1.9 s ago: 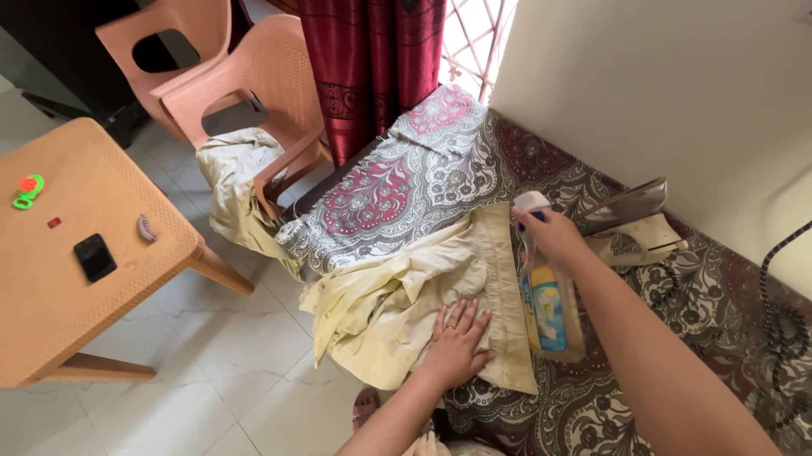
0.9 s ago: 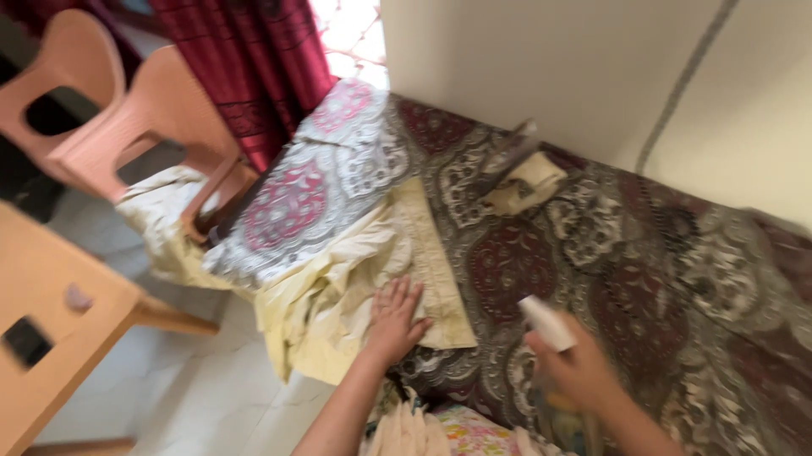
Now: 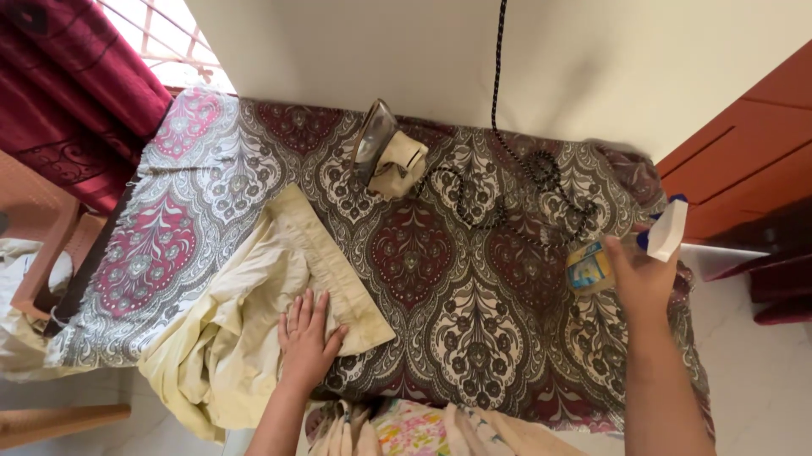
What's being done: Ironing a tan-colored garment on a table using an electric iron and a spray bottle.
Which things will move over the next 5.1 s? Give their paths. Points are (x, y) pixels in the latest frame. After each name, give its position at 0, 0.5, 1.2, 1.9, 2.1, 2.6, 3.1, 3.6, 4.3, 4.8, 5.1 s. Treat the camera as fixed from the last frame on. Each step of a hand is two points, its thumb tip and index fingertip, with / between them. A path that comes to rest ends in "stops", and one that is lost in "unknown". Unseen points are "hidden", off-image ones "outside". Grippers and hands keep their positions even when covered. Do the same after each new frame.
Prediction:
clear spray bottle with blue label: (618, 253) (584, 264) stops
tan garment: (258, 310) (258, 310) (261, 321) (245, 362) (220, 397) outside (163, 445) (306, 318) (292, 349) (291, 341) (279, 330)
electric iron: (390, 156) (390, 156) (390, 156) (390, 156) (390, 156) (390, 156) (390, 156) (390, 156) (376, 159) (337, 318) (332, 330)
left hand: (344, 329)/(323, 293) (341, 324)/(318, 295) (348, 328)/(337, 319) (299, 393)/(306, 360) (207, 430)/(214, 405) outside (28, 364)/(46, 351) (276, 212)/(272, 204) (243, 267)/(219, 259) (252, 263)/(232, 257) (226, 262)/(224, 256)
right hand: (608, 243)/(646, 230) (523, 310)/(569, 297) (368, 321)/(372, 297) (323, 280)/(282, 250) (305, 310)/(294, 300) outside (304, 412)/(303, 407) (388, 307)/(390, 289) (441, 162)/(415, 166) (361, 314)/(384, 303) (362, 333)/(394, 316)

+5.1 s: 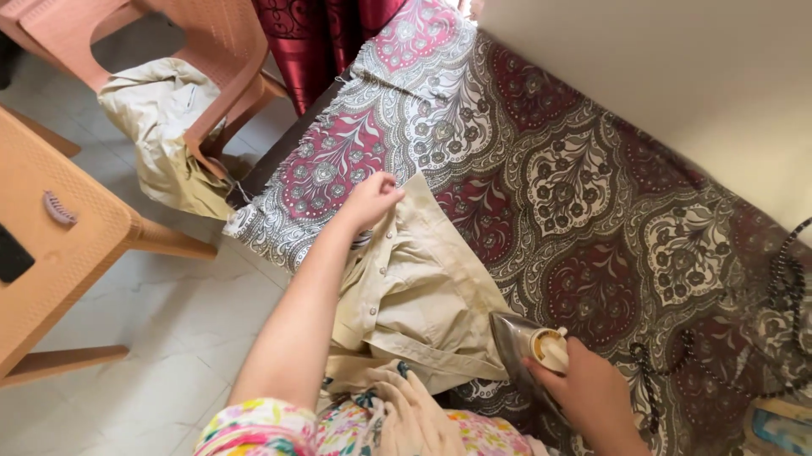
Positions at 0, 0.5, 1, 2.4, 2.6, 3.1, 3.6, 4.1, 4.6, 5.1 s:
tan garment: (416, 289) (421, 284) (421, 284) (401, 270) (395, 260) (426, 319) (401, 297) stops
electric iron: (535, 367) (514, 344) (490, 290) (433, 238) (422, 217) (447, 221) (513, 324) (571, 435) (532, 366) outside
left hand: (398, 196)/(395, 186) (413, 177)/(406, 176) (415, 181)/(405, 180) (394, 209)/(392, 209) (394, 206)/(390, 207) (413, 245)/(402, 223) (454, 330)/(412, 248) (458, 331)/(417, 247) (460, 329)/(418, 245) (435, 330)/(423, 243)
right hand: (527, 360)/(563, 359) (518, 310)/(524, 333) (481, 256)/(492, 276) (455, 216)/(472, 201) (443, 215)/(471, 196) (437, 178)/(470, 157) (479, 269)/(503, 239) (520, 359)/(542, 327) (496, 308)/(519, 277) (538, 385)/(561, 353)

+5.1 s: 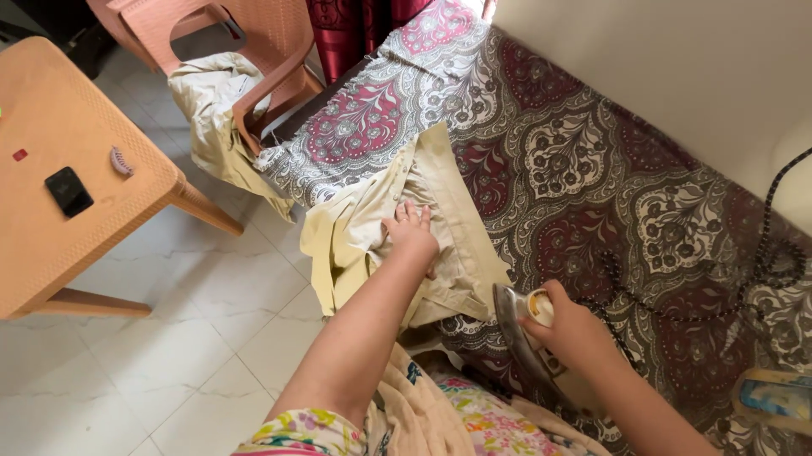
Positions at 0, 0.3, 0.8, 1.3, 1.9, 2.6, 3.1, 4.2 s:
electric iron: (539, 345) (522, 314) (490, 237) (494, 262) (489, 237) (453, 142) (467, 198) (466, 192)
right hand: (520, 320)/(543, 295) (501, 292)/(524, 267) (469, 210)/(494, 191) (478, 234)/(502, 211) (469, 205)/(494, 183) (428, 113)/(456, 92) (443, 165)/(472, 139) (439, 166)/(465, 135)

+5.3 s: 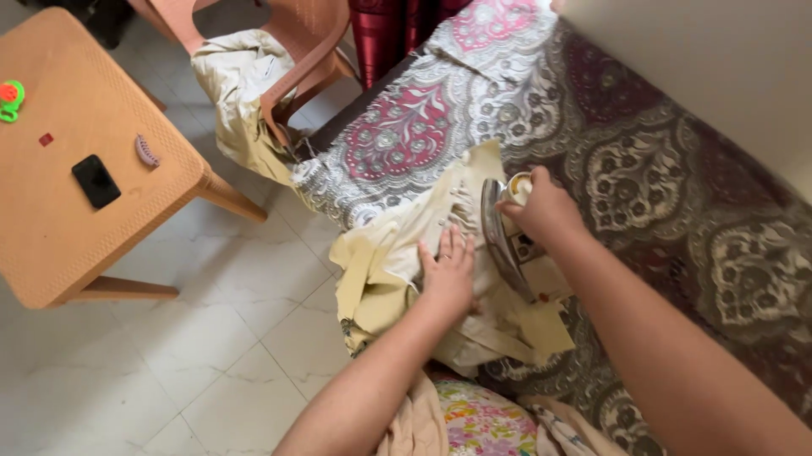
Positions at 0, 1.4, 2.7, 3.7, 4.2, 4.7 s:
tan garment: (444, 269) (444, 269) (444, 269) (444, 269) (468, 245) (462, 287)
electric iron: (520, 241) (508, 216) (577, 360) (652, 171) (684, 180) (684, 180)
left hand: (479, 312)/(469, 233) (473, 317)/(471, 241) (472, 311)/(467, 232) (459, 284)/(462, 261) (481, 178)/(477, 157) (502, 251)/(506, 250)
right hand: (497, 208)/(532, 183) (485, 183)/(519, 162) (545, 327)/(581, 308) (667, 178)/(713, 185) (651, 209)/(714, 217) (530, 257)/(516, 251)

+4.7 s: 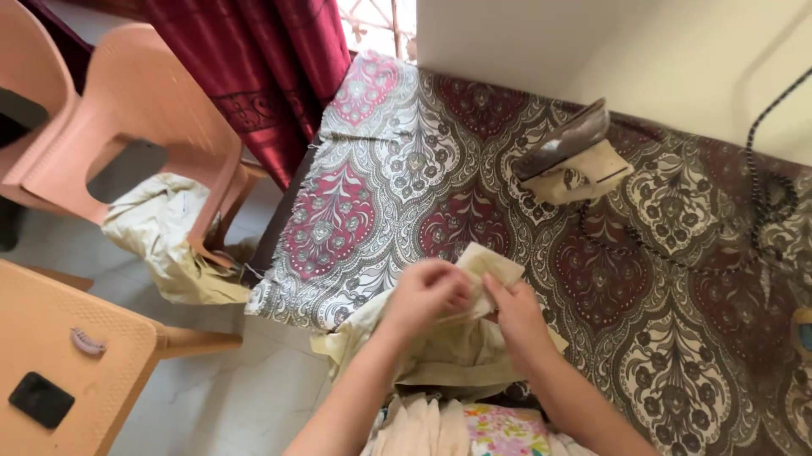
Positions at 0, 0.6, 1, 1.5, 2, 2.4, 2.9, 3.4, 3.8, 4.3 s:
tan garment: (441, 332) (532, 448) outside (456, 393) (470, 301) (462, 297) (469, 322) stops
electric iron: (574, 158) (574, 158) (574, 158) (574, 158) (574, 158) (574, 158) (581, 181) (628, 332) (550, 279) (632, 336)
left hand: (461, 283)/(465, 279) (474, 396)/(484, 381) (372, 353)/(377, 348) (336, 188)/(343, 182) (406, 191)/(404, 167) (425, 220)/(410, 191) (518, 326)/(454, 282) (525, 330)/(456, 280) (521, 335)/(448, 280) (512, 341)/(443, 279)
right hand: (489, 275)/(476, 273) (701, 425)/(684, 402) (719, 421)/(712, 400) (618, 419)/(672, 346) (581, 317)/(591, 308) (572, 285)/(576, 277) (598, 180)/(590, 174) (595, 314)/(611, 319) (516, 256)/(546, 263) (601, 315)/(612, 318)

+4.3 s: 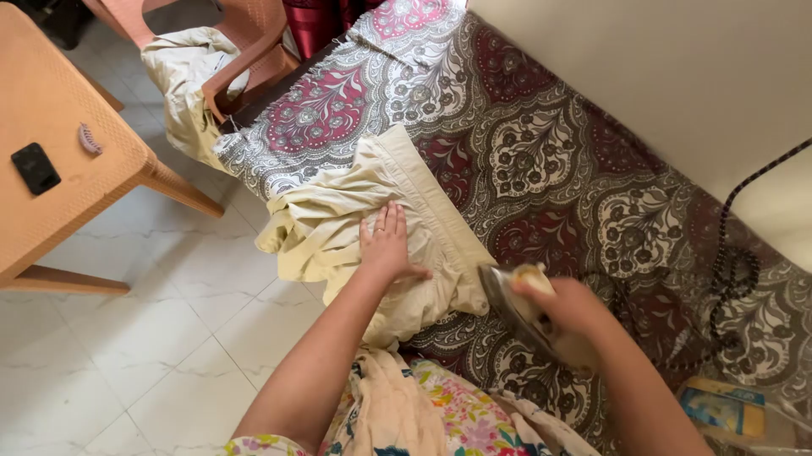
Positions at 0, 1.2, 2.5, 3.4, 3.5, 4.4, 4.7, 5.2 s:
electric iron: (535, 319) (482, 223) (470, 218) (499, 250) (482, 231) (434, 174) (474, 238) (546, 310)
left hand: (432, 283)/(398, 205) (435, 273)/(397, 198) (416, 273)/(397, 205) (417, 267)/(405, 200) stops
right hand: (516, 288)/(529, 302) (457, 190)/(491, 213) (443, 188)/(474, 208) (472, 214)/(507, 240) (457, 197)/(492, 225) (414, 145)/(448, 168) (452, 205)/(483, 226) (519, 278)/(540, 288)

